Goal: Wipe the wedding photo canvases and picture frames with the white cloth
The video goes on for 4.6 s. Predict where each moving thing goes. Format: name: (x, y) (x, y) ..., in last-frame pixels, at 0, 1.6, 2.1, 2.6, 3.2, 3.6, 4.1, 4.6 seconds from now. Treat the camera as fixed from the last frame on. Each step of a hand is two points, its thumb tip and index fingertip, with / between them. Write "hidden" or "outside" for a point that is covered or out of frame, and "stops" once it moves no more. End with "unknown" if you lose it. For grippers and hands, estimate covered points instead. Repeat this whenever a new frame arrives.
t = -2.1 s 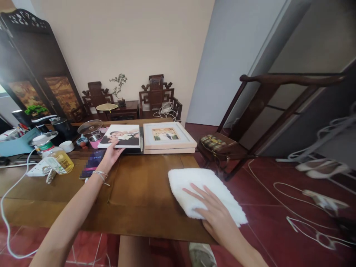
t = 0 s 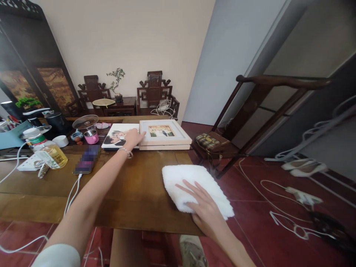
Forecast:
white cloth: (196, 188) (228, 176) (216, 161) (177, 167) (169, 157) (171, 162) (176, 179) (177, 182)
wooden frame with golden wedding photo: (162, 131) (140, 158) (148, 195) (149, 183) (148, 182) (149, 181) stops
left hand: (145, 130)/(141, 133) (102, 169)/(107, 170) (114, 194)/(113, 200) (119, 189)/(118, 179) (119, 181)/(128, 167) (121, 179)/(128, 165) (122, 177)/(130, 166) (122, 178)/(131, 165)
right hand: (198, 208)/(184, 210) (215, 190)/(226, 199) (214, 179)/(220, 187) (183, 188)/(165, 180) (171, 171)/(157, 166) (171, 178)/(155, 173) (175, 200)/(155, 191) (171, 203)/(155, 196)

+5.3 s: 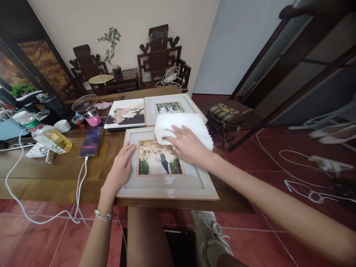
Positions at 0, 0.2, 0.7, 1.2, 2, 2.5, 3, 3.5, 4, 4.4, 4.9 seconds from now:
white cloth: (182, 130) (190, 152) (180, 143) (189, 172) (170, 147) (171, 160) (156, 141) (181, 169) (191, 137) (205, 182) (185, 174)
right hand: (178, 147)/(164, 141) (186, 172)/(166, 166) (171, 158)/(158, 150) (180, 196)/(157, 188) (163, 165)/(148, 159) (167, 180)/(148, 175) (150, 157)/(138, 154) (177, 191)/(156, 187) (183, 148)/(170, 144) (195, 205)/(172, 197) (179, 199)/(160, 194)

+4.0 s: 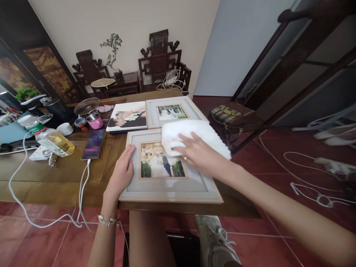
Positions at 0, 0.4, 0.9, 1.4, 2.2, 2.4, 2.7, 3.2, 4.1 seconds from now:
white cloth: (194, 139) (209, 185) (188, 177) (169, 173) (178, 183) (193, 154) (159, 117) (199, 129) (208, 147)
left hand: (132, 159)/(138, 147) (131, 159)/(135, 146) (131, 159)/(135, 146) (131, 156)/(133, 144) (141, 159)/(142, 147) (140, 160)/(143, 150) (132, 165)/(147, 157) (132, 163)/(146, 159) (132, 160)/(143, 151)
right hand: (186, 151)/(173, 147) (200, 209)/(175, 201) (183, 203)/(163, 198) (161, 195)/(147, 189) (170, 214)/(156, 207) (199, 174)/(170, 165) (159, 134)/(142, 131) (190, 140)/(170, 138) (212, 162)/(185, 153)

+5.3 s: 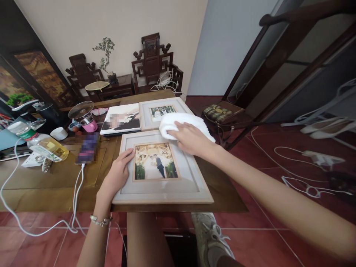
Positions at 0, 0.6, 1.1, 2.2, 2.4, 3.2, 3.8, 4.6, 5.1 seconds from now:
white cloth: (185, 128) (200, 192) (176, 132) (179, 143) (190, 177) (177, 148) (161, 178) (160, 176) (149, 149)
left hand: (125, 163)/(136, 153) (125, 164)/(135, 152) (125, 164)/(135, 152) (125, 164)/(136, 152) (126, 164)/(136, 152) (125, 164)/(135, 152) (127, 162)/(136, 152) (127, 162)/(135, 152) (124, 157)/(120, 141)
right hand: (183, 141)/(168, 135) (194, 214)/(172, 208) (174, 149)/(159, 144) (177, 161)/(159, 157) (189, 204)/(164, 200) (172, 166)/(158, 162) (155, 204)/(144, 201) (157, 204)/(148, 203) (139, 168)/(136, 166)

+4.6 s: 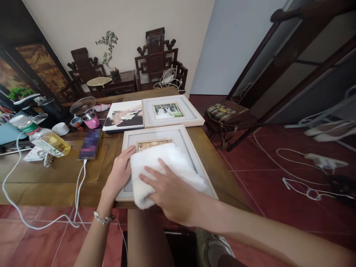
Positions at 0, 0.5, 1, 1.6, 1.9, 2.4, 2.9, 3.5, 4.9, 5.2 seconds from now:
white cloth: (164, 174) (153, 146) (190, 173) (146, 132) (178, 126) (212, 162) (192, 131) (222, 183) (175, 128) (186, 159)
left hand: (130, 158)/(138, 149) (128, 154)/(124, 137) (136, 158)/(139, 147) (128, 163)/(143, 155) (128, 161)/(141, 154) (128, 160)/(139, 149) (128, 161)/(138, 149) (127, 162)/(138, 148) (129, 160)/(139, 150) (138, 159)/(139, 146)
right hand: (160, 202)/(151, 201) (142, 166)/(138, 163) (171, 198)/(161, 193) (140, 144)/(136, 147) (173, 137)/(167, 140) (208, 180)/(189, 180) (187, 145)/(173, 140) (211, 203)/(189, 199) (170, 144)/(157, 138) (177, 181)/(163, 178)

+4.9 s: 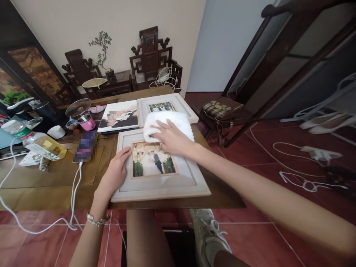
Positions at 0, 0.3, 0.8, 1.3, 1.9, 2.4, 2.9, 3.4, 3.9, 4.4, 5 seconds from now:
white cloth: (168, 127) (179, 158) (168, 140) (175, 168) (166, 137) (169, 181) (161, 132) (163, 189) (157, 140) (163, 178) (153, 170)
left hand: (124, 161)/(134, 151) (132, 159)/(133, 147) (126, 163)/(135, 148) (126, 163)/(133, 147) (124, 164)/(133, 148) (125, 163)/(132, 148) (124, 164)/(134, 149) (126, 162)/(133, 148) (127, 160)/(133, 148) (125, 161)/(133, 149) (125, 156)/(127, 144)
right hand: (163, 143)/(151, 138) (170, 180)/(157, 177) (164, 161)/(150, 156) (170, 191)/(153, 188) (160, 154)/(146, 146) (166, 206)/(148, 209) (155, 150)/(143, 144) (155, 218)/(139, 215) (153, 161)/(142, 158) (161, 201)/(143, 199) (142, 193)/(136, 192)

